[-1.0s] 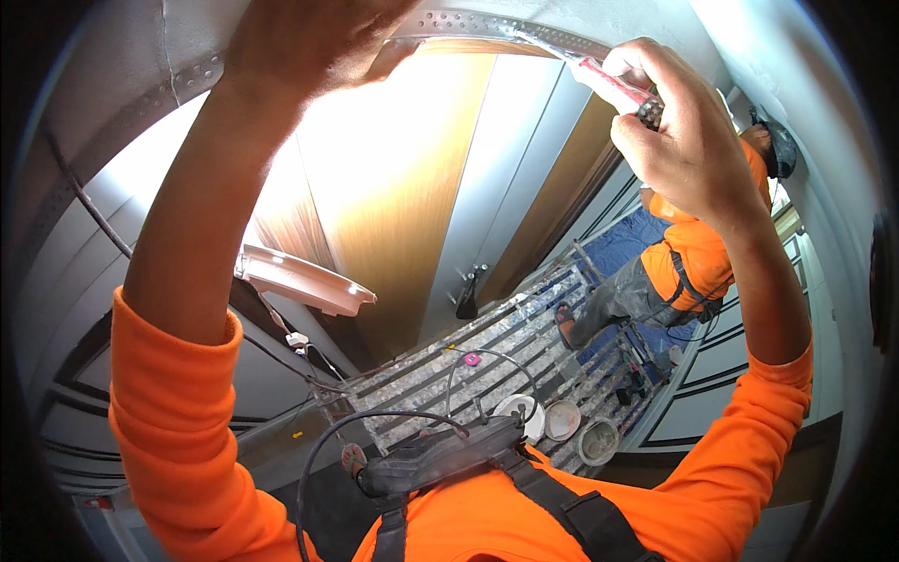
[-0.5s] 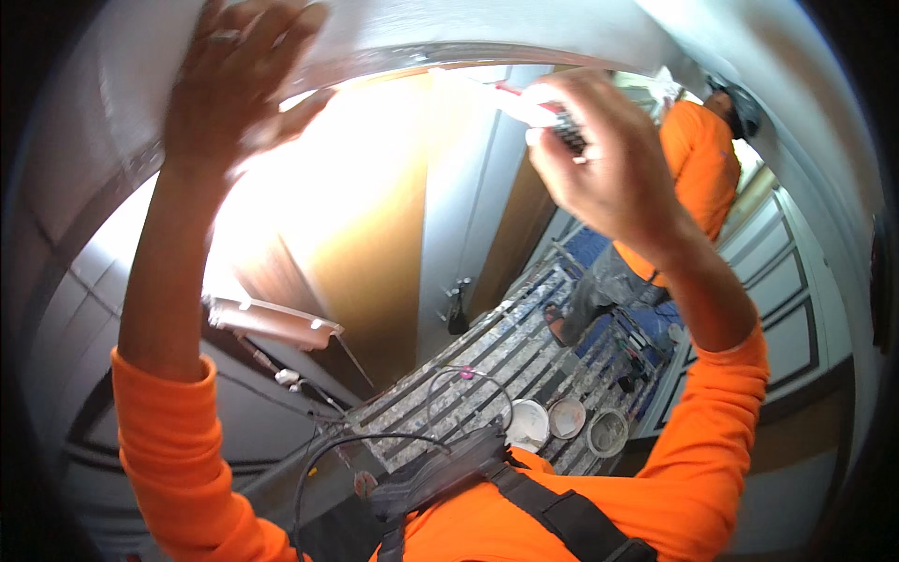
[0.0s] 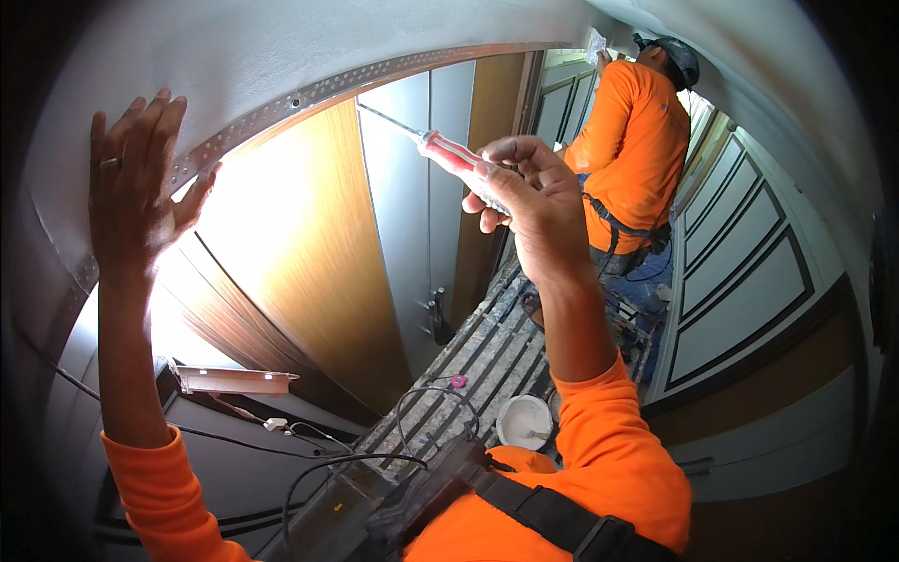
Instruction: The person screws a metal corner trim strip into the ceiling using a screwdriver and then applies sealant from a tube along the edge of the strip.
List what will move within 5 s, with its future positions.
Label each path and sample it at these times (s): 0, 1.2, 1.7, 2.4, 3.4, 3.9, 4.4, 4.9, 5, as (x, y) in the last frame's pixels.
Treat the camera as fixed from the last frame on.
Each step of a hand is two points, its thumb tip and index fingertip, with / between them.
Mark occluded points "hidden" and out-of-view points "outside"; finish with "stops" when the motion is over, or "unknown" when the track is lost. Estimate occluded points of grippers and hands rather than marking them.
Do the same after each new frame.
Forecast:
red and white screwdriver: (449, 155) (440, 144) (441, 151) (419, 136) (393, 102) (381, 99) (376, 112) (340, 122) (338, 132)
left hand: (192, 162)/(182, 102) (193, 163)/(179, 102) (194, 161)/(180, 100) (217, 155)/(204, 88) (220, 151)/(194, 97) (247, 138)/(227, 80) (308, 102)/(303, 47) (282, 92)/(277, 53) (277, 97)/(271, 58)
right hand: (481, 171)/(485, 155) (466, 166)/(488, 134) (469, 170)/(489, 139) (446, 169)/(482, 121) (422, 119)/(456, 82) (399, 119)/(432, 74) (419, 145)/(419, 89) (381, 149)/(350, 102) (371, 154)/(351, 107)

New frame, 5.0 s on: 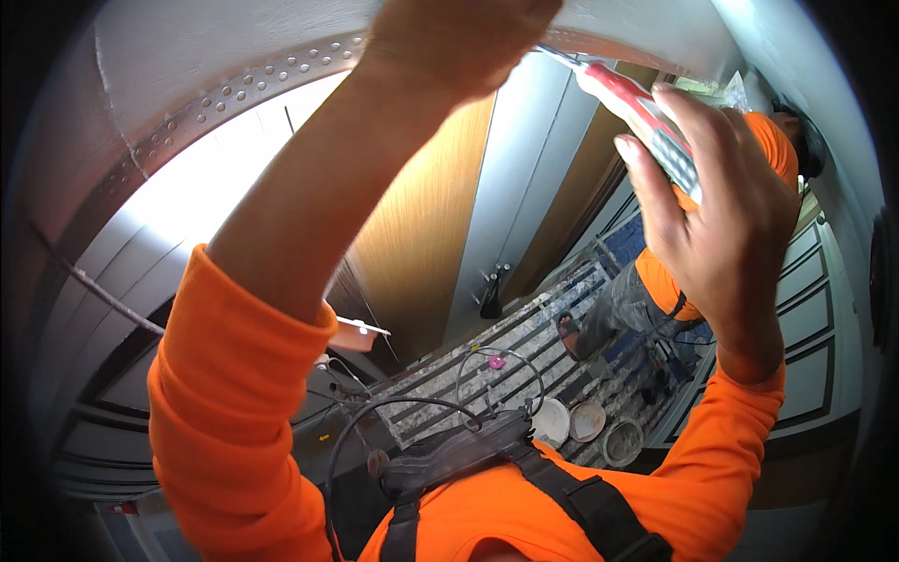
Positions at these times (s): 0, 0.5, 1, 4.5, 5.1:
red and white screwdriver: (628, 104) (637, 273) (634, 392) outside (573, 557)
left hand: (523, 19)/outside (490, 43)/outside (490, 21)/outside (751, 243)/(761, 229) (524, 372)/(513, 365)
right hand: (649, 145)/(665, 93) (650, 299)/(664, 281) (638, 403)/(650, 399) outside outside

